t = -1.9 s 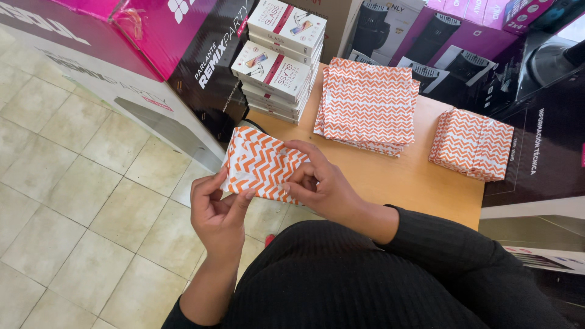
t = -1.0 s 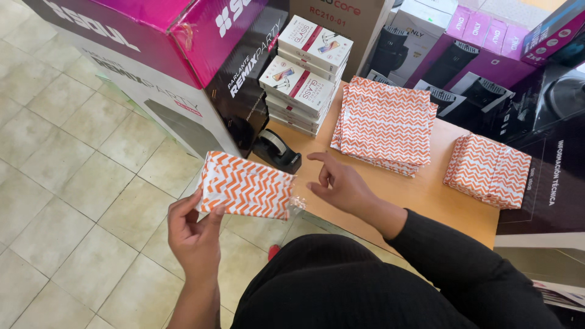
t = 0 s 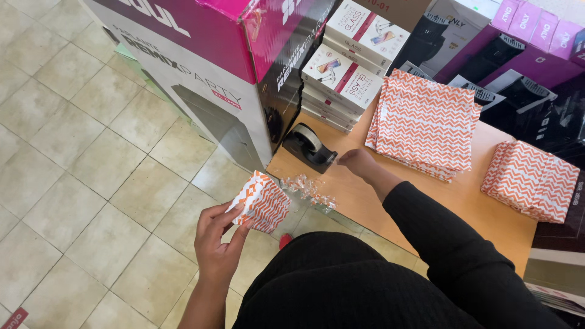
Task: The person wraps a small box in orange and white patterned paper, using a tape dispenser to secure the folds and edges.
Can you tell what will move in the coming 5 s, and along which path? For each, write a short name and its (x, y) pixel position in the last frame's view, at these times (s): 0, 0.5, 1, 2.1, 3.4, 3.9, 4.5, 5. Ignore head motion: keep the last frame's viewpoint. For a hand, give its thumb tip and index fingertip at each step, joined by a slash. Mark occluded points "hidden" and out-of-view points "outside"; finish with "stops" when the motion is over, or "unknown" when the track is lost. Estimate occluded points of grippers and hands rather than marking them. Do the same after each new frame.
small box wrapped in orange and white chevron paper: (261, 203) (280, 193) (344, 213) (359, 216) (370, 244) (350, 209) (349, 180) (372, 186)
left hand: (249, 222)/(240, 207) (271, 215)/(276, 204) (336, 229)/(344, 223) (363, 239)/(373, 232) (352, 254)/(365, 242) (313, 237)/(300, 219) (328, 226)/(297, 198) (333, 212)/(322, 192)
right hand: (335, 160)/(340, 164) (327, 170)/(327, 173) (362, 225)/(338, 194) (378, 225)/(370, 184) (393, 247)/(378, 239) (391, 235)/(414, 175) (385, 188)/(380, 177) (391, 192)/(395, 168)

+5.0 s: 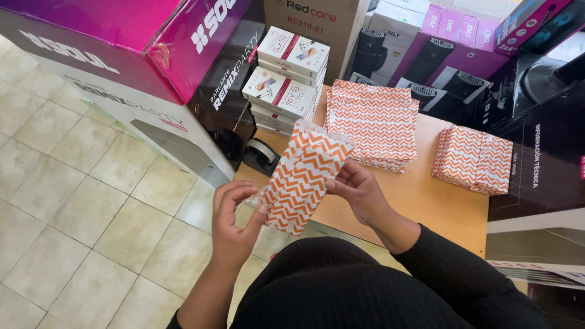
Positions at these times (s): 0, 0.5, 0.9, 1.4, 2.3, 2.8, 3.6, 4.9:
small box wrapped in orange and white chevron paper: (302, 179) (302, 191) (333, 196) (357, 200) (335, 221) (235, 255) (170, 238) (233, 192)
left hand: (265, 207)/(253, 190) (294, 195)/(278, 165) (321, 207)/(327, 182) (347, 193)/(327, 166) (316, 208)/(299, 194) (209, 251)/(195, 240) (142, 230)/(134, 220) (212, 189)/(197, 174)
right hand: (323, 183)/(325, 161) (328, 194)/(344, 152) (343, 197)/(343, 168) (398, 188)/(394, 177) (383, 199)/(375, 193) (291, 169)/(289, 153) (278, 156)/(282, 160) (292, 168)/(288, 167)

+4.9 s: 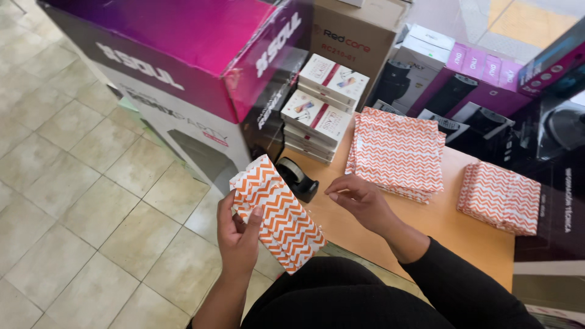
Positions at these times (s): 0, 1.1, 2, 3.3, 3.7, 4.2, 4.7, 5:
small box wrapped in orange and white chevron paper: (276, 214) (365, 209) (361, 242) (384, 256) (390, 262) (383, 266) (387, 274) (387, 275)
left hand: (257, 209)/(242, 192) (354, 229)/(368, 225) (346, 237)/(336, 214) (373, 248)/(364, 243) (370, 245)/(355, 225) (365, 248)/(349, 225) (376, 252)/(368, 250) (369, 252)/(369, 258)
right hand: (332, 194)/(328, 193) (386, 208)/(402, 171) (379, 225)/(377, 199) (407, 241)/(400, 234) (409, 254)/(396, 242) (406, 263)/(397, 256) (398, 249)/(394, 242) (399, 248)/(397, 252)

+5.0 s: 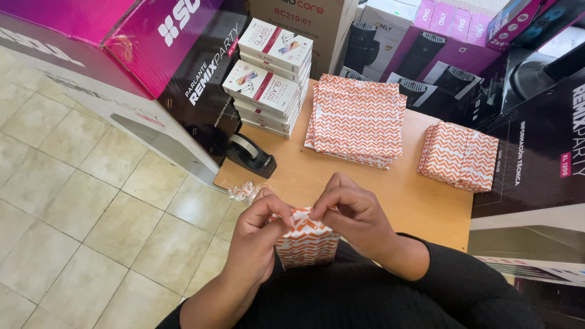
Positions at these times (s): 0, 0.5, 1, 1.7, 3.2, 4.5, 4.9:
small box wrapped in orange and white chevron paper: (306, 239) (306, 238) (310, 237) (312, 235) (318, 229) (301, 222) (274, 226)
left hand: (294, 219)/(289, 225) (294, 217)/(283, 217) (301, 211)/(292, 203) (293, 211)/(288, 205) (299, 202)/(295, 199) (292, 221)/(292, 207) (274, 237)/(270, 227)
right hand: (316, 211)/(313, 216) (310, 213)/(336, 211) (299, 205)/(302, 204) (303, 202)/(307, 203) (326, 203)/(324, 194) (317, 219)/(309, 204) (299, 233)/(288, 223)

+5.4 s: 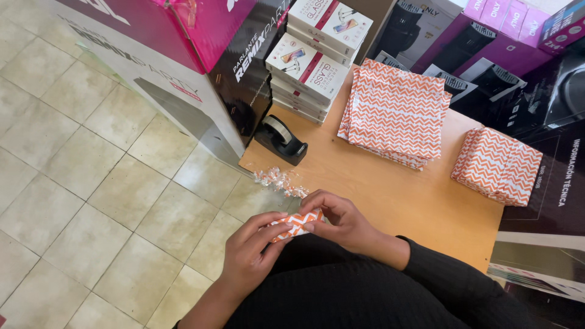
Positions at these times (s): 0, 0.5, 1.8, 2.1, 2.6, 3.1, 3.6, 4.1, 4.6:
small box wrapped in orange and white chevron paper: (295, 225) (256, 210) (238, 192) (235, 194) (244, 194) (246, 190) (258, 200) (267, 207) (268, 205)
left hand: (287, 233)/(289, 225) (250, 217)/(253, 213) (234, 197)/(234, 188) (240, 204)/(241, 192) (243, 204)/(245, 195) (245, 205)/(250, 205) (260, 213)/(263, 200) (269, 214)/(271, 212) (264, 212)/(264, 210)
right hand: (307, 225)/(302, 213) (269, 218)/(266, 211) (245, 203)/(242, 190) (250, 204)/(258, 196) (253, 206)/(259, 190) (258, 209)/(265, 200) (268, 205)/(270, 199) (281, 209)/(277, 208) (285, 216)/(282, 205)

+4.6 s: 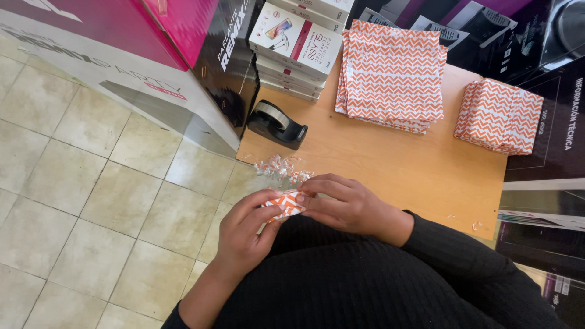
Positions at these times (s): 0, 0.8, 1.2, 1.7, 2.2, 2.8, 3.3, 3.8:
small box wrapped in orange and white chevron paper: (285, 205) (269, 203) (262, 209) (256, 204) (252, 194) (256, 191) (258, 192) (281, 193)
left hand: (282, 212)/(281, 211) (256, 217)/(256, 208) (256, 232)/(250, 218) (253, 226)/(241, 213) (266, 218)/(265, 207) (273, 215)/(271, 203) (278, 214)/(278, 207) (271, 217)/(268, 209)
right hand: (305, 213)/(300, 202) (305, 122)/(302, 123) (300, 126)/(307, 131) (307, 160)/(309, 163) (274, 206)/(283, 207) (278, 202)/(291, 203) (280, 205)/(295, 199) (319, 168)/(323, 156)

